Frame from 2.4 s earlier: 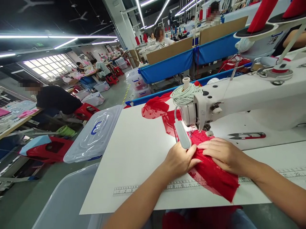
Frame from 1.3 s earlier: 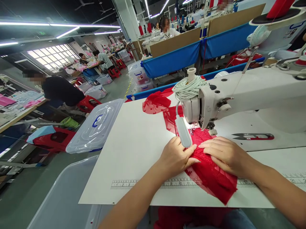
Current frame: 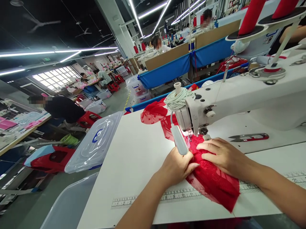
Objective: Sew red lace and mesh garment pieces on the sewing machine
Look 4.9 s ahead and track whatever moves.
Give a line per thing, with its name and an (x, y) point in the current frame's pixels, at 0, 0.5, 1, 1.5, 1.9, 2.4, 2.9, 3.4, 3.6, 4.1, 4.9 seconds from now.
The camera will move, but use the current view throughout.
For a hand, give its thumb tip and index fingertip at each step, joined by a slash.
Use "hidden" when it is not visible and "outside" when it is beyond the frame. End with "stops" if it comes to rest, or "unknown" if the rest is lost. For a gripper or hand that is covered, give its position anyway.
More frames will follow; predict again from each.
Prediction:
red lace and mesh garment piece: (210, 172) (211, 173) (214, 172) (213, 172) (212, 172) (211, 169) (209, 166) (208, 165) (209, 165) (206, 162) (201, 146)
red fabric garment panel: hidden hidden hidden hidden (236, 218) (235, 216) (234, 215) (236, 216) (240, 222) (238, 228) (233, 209)
left hand: (199, 164)/(189, 164) (202, 168)/(194, 165) (207, 170)/(196, 152) (208, 174)/(196, 153) (209, 176)/(197, 152) (208, 173)/(195, 148) (206, 172)/(194, 149) (202, 170)/(194, 147) (202, 170)/(192, 147) (195, 176)/(195, 183) (190, 145)/(190, 151)
right hand: (207, 156)/(204, 161) (213, 158)/(207, 166) (212, 155)/(202, 160) (214, 156)/(205, 162) (214, 157)/(205, 162) (212, 151)/(202, 156) (211, 150)/(201, 154) (210, 148)/(202, 154) (215, 149)/(201, 151) unknown

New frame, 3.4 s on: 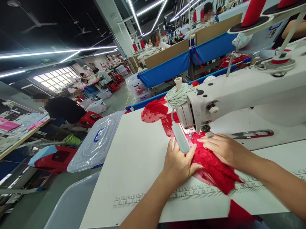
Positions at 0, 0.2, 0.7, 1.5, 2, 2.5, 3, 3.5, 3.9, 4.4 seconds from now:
red lace and mesh garment piece: (210, 163) (212, 162) (209, 159) (203, 144) (205, 144) (208, 142) (208, 150) (208, 156) (205, 155) (204, 155)
red fabric garment panel: (240, 214) (244, 219) (242, 224) (237, 204) (241, 202) (239, 201) (243, 205) (241, 209) (238, 204) (238, 204)
left hand: (204, 167)/(195, 144) (204, 168)/(194, 145) (197, 174)/(197, 180) (192, 143)/(192, 148) (207, 154)/(194, 151) (200, 146)/(192, 150) (195, 154)/(194, 158) (207, 174)/(199, 155) (210, 179)/(199, 153) (208, 177)/(199, 154)

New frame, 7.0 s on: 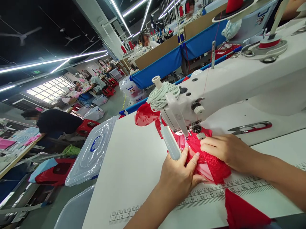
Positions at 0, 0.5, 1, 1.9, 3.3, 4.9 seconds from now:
red lace and mesh garment piece: (204, 158) (202, 157) (201, 158) (199, 156) (195, 145) (194, 150)
red fabric garment panel: (243, 211) (243, 211) (243, 211) (243, 211) (229, 206) (227, 216)
left hand: (209, 180)/(197, 154) (206, 174)/(195, 151) (204, 172)/(192, 161) (213, 180)/(194, 152) (189, 152)/(189, 162) unknown
right hand: (207, 149)/(207, 155) (208, 147)/(209, 154) (205, 151)/(205, 156) (206, 149)/(206, 155) (210, 144)/(203, 145) (201, 152)/(214, 162)

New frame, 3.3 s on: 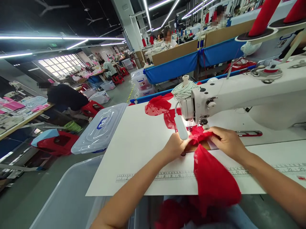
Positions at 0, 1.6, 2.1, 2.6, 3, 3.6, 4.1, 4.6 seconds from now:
red fabric garment panel: (214, 178) (213, 178) (210, 182) (211, 179) (213, 181) (217, 188) (218, 184) (213, 179)
right hand: (209, 137)/(203, 137) (202, 138)/(211, 148) (204, 137)/(203, 133) (208, 140)/(204, 132) (207, 141)/(202, 140) (213, 142)/(202, 144) (217, 146)/(201, 146) (215, 147)/(200, 145)

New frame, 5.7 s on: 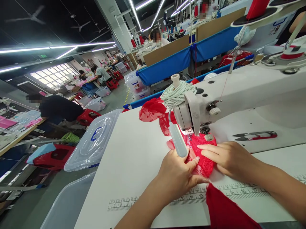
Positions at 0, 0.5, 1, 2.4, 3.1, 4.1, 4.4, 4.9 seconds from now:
red lace and mesh garment piece: (197, 152) (198, 152) (197, 150) (198, 148) (198, 146) (197, 143) stops
red fabric garment panel: (227, 209) (228, 208) (228, 208) (228, 204) (230, 205) (221, 200) (219, 200) (220, 202)
left hand: (213, 183)/(194, 164) (211, 176)/(195, 159) (211, 175)/(194, 157) (216, 182)/(196, 151) (194, 159)/(192, 156) (199, 153)/(197, 156) (197, 153)/(197, 157) (194, 157)/(196, 160)
right hand: (220, 158)/(203, 156) (222, 155)/(202, 152) (219, 153)/(202, 151) (221, 151)/(207, 154) (210, 151)/(202, 149) (212, 148)/(202, 145) (204, 153)/(199, 154) (205, 156)/(201, 157)

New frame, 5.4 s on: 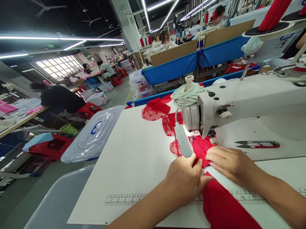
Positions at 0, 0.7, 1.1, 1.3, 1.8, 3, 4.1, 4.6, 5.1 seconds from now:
red lace and mesh garment piece: (199, 148) (198, 147) (197, 146) (197, 144) (196, 144) (195, 140) stops
red fabric garment panel: (226, 205) (226, 203) (226, 203) (225, 200) (226, 201) (223, 194) stops
left hand: (213, 173)/(199, 172) (224, 189)/(201, 161) (218, 180)/(199, 156) (216, 176)/(197, 155) (216, 184)/(197, 153) (222, 179)/(200, 147) (219, 178)/(197, 149) (185, 144)/(186, 150) (190, 150)/(194, 150)
right hand: (212, 159)/(209, 164) (212, 158)/(209, 163) (209, 157)/(206, 160) (208, 154)/(205, 156) (213, 150)/(207, 156) (211, 155)/(198, 154) (211, 154)/(198, 153) (211, 151)/(199, 151) (210, 151)/(197, 149)

